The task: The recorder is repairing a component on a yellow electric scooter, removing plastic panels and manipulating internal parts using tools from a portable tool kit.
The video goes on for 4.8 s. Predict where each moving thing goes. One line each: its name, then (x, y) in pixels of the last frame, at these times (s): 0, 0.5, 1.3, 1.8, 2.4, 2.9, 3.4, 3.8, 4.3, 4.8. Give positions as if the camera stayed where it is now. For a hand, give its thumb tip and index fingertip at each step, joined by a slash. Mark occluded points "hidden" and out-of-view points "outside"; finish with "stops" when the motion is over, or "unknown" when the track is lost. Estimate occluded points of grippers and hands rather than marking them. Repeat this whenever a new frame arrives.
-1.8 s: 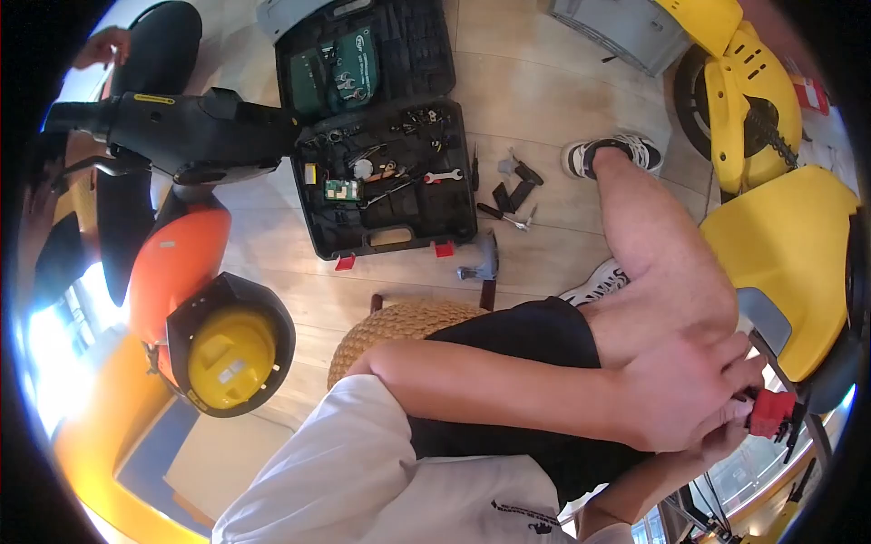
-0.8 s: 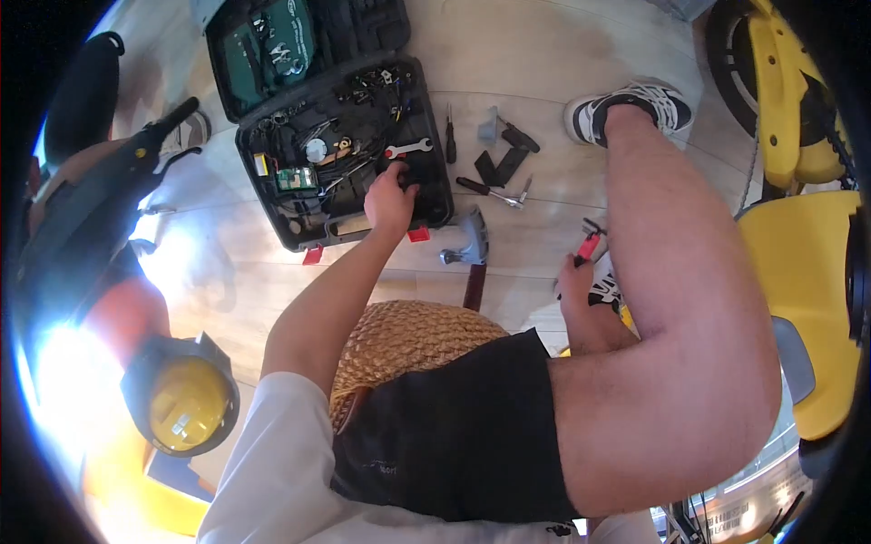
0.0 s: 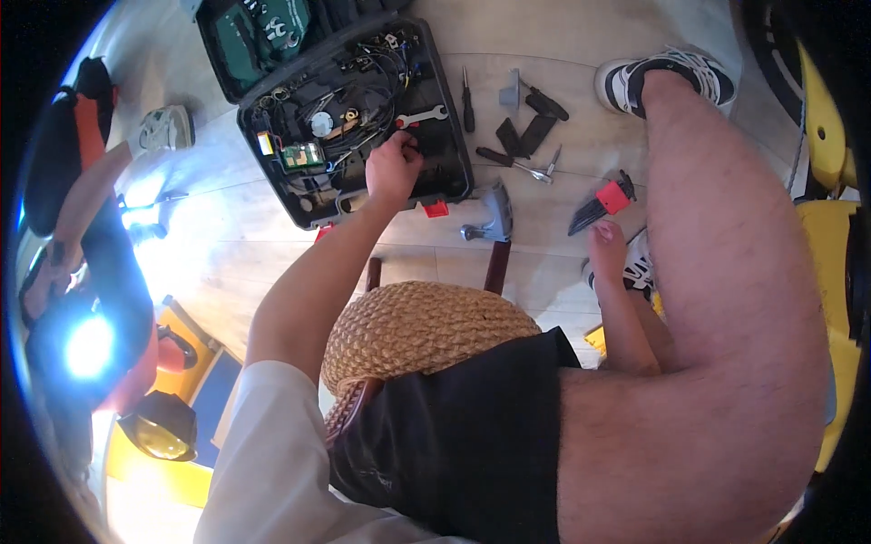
black L-shaped hex key: hidden (379, 159) (467, 217) (408, 175) hidden hidden hidden hidden hidden hidden
left hand: (411, 153)/(411, 144) (407, 164)/(403, 163) (493, 229)/(504, 226) (432, 181)/(428, 179) (440, 178)/(445, 165) (454, 183)/(447, 173) (458, 179)/(450, 172) (459, 177)/(447, 172) (458, 171)/(446, 168) (455, 171)/(446, 168)
right hand: (591, 227)/(598, 224) (604, 232)/(604, 227) (505, 246)/(508, 224) (527, 243)/(524, 222) (535, 254)/(533, 242) (539, 252)/(537, 244) (546, 252)/(543, 244) (545, 251)/(542, 243) (549, 250)/(545, 241) (552, 248)/(547, 240)

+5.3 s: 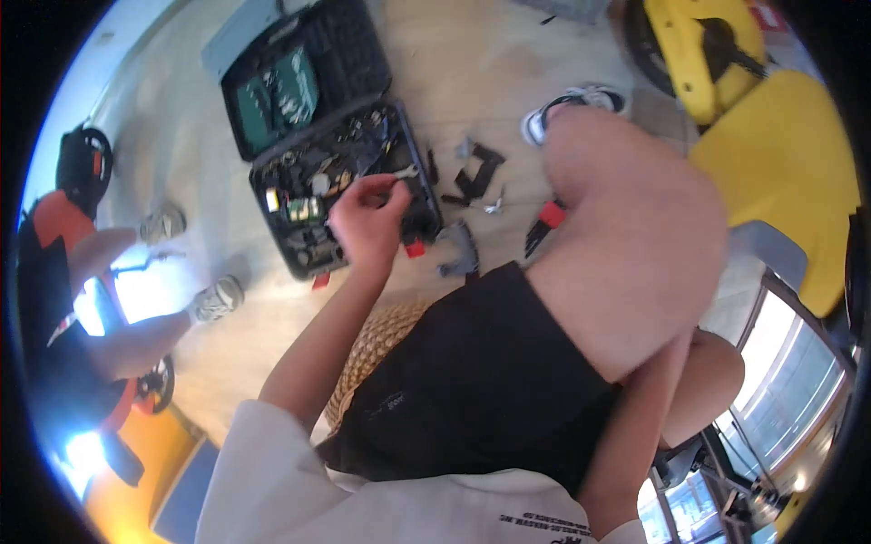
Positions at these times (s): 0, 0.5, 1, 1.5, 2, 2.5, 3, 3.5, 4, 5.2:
black L-shaped hex key: hidden (598, 460) (679, 396) (649, 442) (622, 457) (620, 449) (628, 457) (653, 437) (634, 432) (702, 455)
small black screw: hidden (704, 394) (715, 393) (717, 408) (700, 409) (691, 414) (690, 413) (707, 397) hidden hidden
small black screw: hidden (683, 400) (704, 364) (695, 383) (682, 399) (672, 404) (677, 412) (685, 405) (679, 392) (698, 418)
left hand: (409, 184)/(401, 180) (672, 399)/(695, 393) (695, 378)/(703, 360) (682, 391)/(704, 380) (668, 406)/(692, 395) (665, 408)/(682, 399) (668, 415)/(688, 412) (674, 424)/(697, 383) (666, 406)/(694, 378) (683, 457)/(721, 457)
right hand: (689, 247)/(680, 229) (711, 420)/(713, 364) (703, 401)/(728, 385) (710, 409)/(728, 402) (693, 413)/(711, 403) (690, 410)/(705, 408) (685, 413)/(701, 405) (696, 411)/(699, 397) (705, 383)/(688, 377) (698, 421)/(705, 408)

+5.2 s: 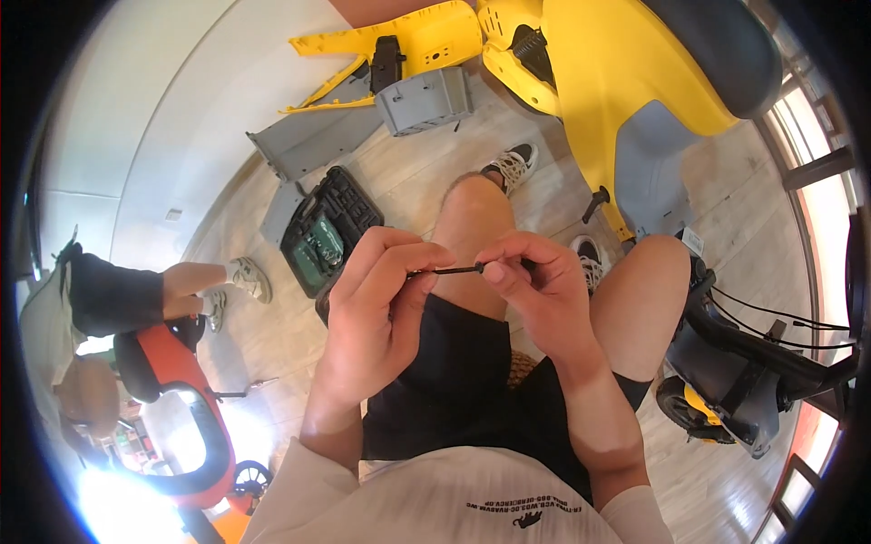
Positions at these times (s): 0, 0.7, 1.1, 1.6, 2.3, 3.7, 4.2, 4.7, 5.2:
black L-shaped hex key: (446, 271) (469, 261) (466, 256) (480, 258) hidden hidden (443, 250) (438, 281) (423, 313)
small black screw: (480, 268) (483, 259) (482, 253) (486, 255) (492, 256) (500, 261) (496, 262) (513, 246) (419, 207)
left hand: (424, 275)/(443, 257) (441, 271)/(454, 256) (441, 261)/(450, 254) (450, 271)/(464, 259) (447, 281)/(472, 258) (453, 279)/(479, 259) (420, 250)/(433, 240) (460, 300)/(435, 266) (444, 322)/(454, 326)
right hand: (483, 270)/(478, 258) (486, 259)/(483, 256) (489, 254)/(489, 249) (493, 252)/(490, 259) (496, 244)/(493, 257) (506, 239)/(516, 276) (509, 243)/(503, 271) (517, 236)/(516, 256) (417, 200)/(420, 212)

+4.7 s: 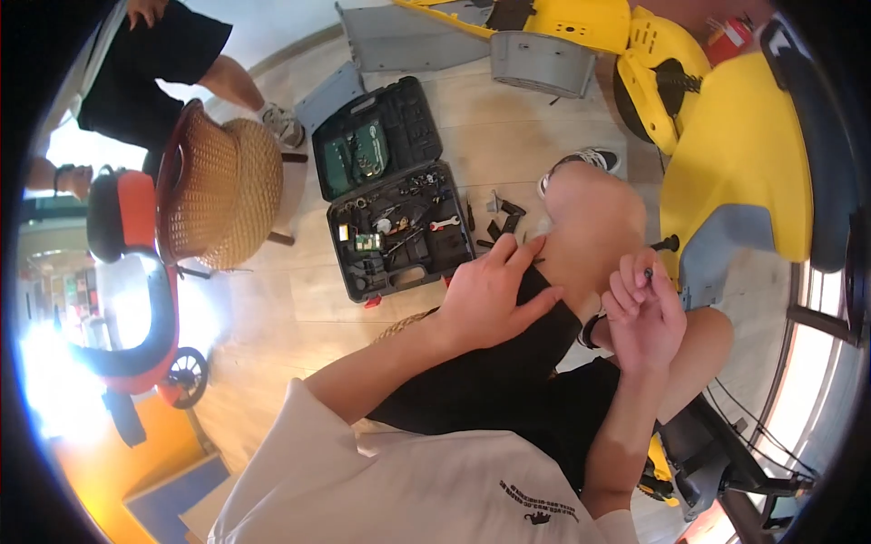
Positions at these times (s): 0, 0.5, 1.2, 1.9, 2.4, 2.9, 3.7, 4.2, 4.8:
black L-shaped hex key: (538, 260) (478, 276) (431, 288) (467, 229) (496, 180) (484, 154) (427, 164) (428, 176) (426, 175)
small black screw: (648, 272) (577, 183) hidden hidden hidden hidden hidden hidden hidden
left hand: (555, 290)/(537, 242) (507, 298)/(501, 301) (439, 289)/(444, 293) (456, 244)/(478, 244) (481, 281)/(479, 277) (451, 276)/(449, 272) (427, 206)/(418, 194) (419, 199)/(412, 186) (420, 195)/(411, 183)
right hand: (657, 266)/(646, 282) (579, 175)/(574, 188) (470, 261)/(479, 262) (470, 250)/(472, 239) (506, 191)/(500, 177) (491, 158)/(489, 149) (453, 164)/(450, 161) (447, 172)/(445, 173) (445, 167)/(442, 168)

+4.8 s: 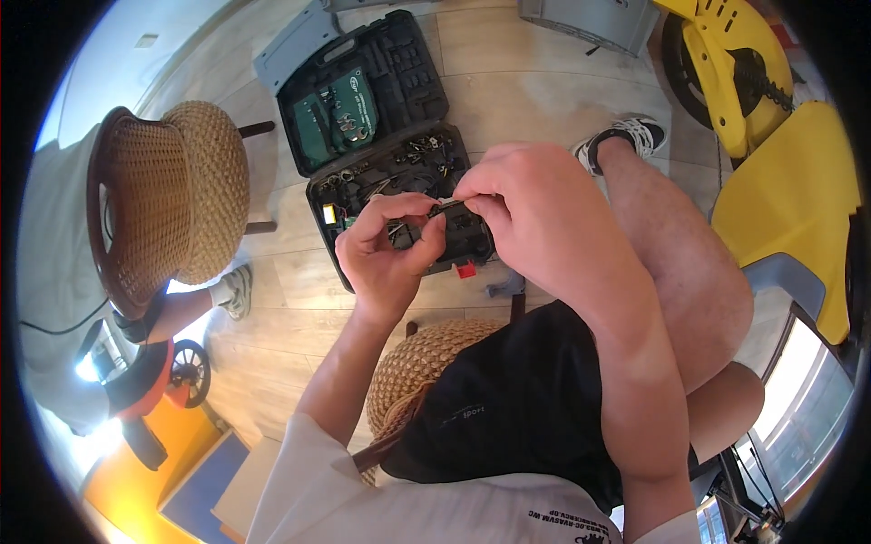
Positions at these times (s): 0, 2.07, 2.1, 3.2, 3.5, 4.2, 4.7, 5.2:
black L-shaped hex key: (452, 204) hidden hidden (716, 366) (698, 342) (698, 339) (702, 340) hidden
left hand: (439, 221)/(425, 203) (454, 295)/(454, 281) (460, 298)/(460, 285) (597, 408)/(598, 399) (601, 401)/(599, 391) (608, 428)/(609, 416) (602, 457)/(607, 436) (614, 447)/(613, 428)
right hand: (484, 193)/(478, 191) (482, 270)/(454, 244) (487, 281)/(460, 251) (712, 366)/(714, 364) (696, 340)/(697, 339) (695, 336)/(695, 335) (696, 334)/(698, 333) (698, 337)/(703, 334)

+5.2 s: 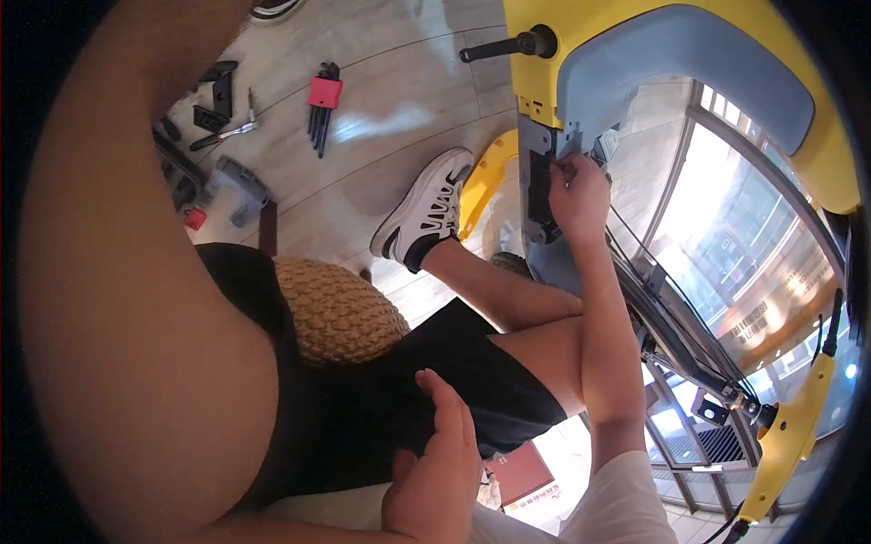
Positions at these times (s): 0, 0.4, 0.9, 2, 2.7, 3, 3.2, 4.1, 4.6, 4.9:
black L-shaped hex key: hidden hidden hidden (572, 180) (587, 166) (588, 170) (586, 183) (580, 179) stops
left hand: (433, 418)/(428, 380) (522, 288)/(505, 276) (556, 177)/(555, 196) (557, 167)/(557, 175) (561, 171)/(567, 183) (559, 169)/(568, 177) (566, 173)/(575, 182) (561, 199)/(544, 190) (565, 225)/(552, 199) (564, 210)/(541, 183)
right hand: (556, 169)/(565, 164) (570, 169)/(581, 158) (575, 174)/(584, 163) (565, 187)/(575, 169) (585, 181)/(585, 183) (591, 188)/(600, 195) (580, 195)/(586, 212) (589, 184)/(591, 180) (591, 179)/(591, 173) (590, 177)/(590, 174)

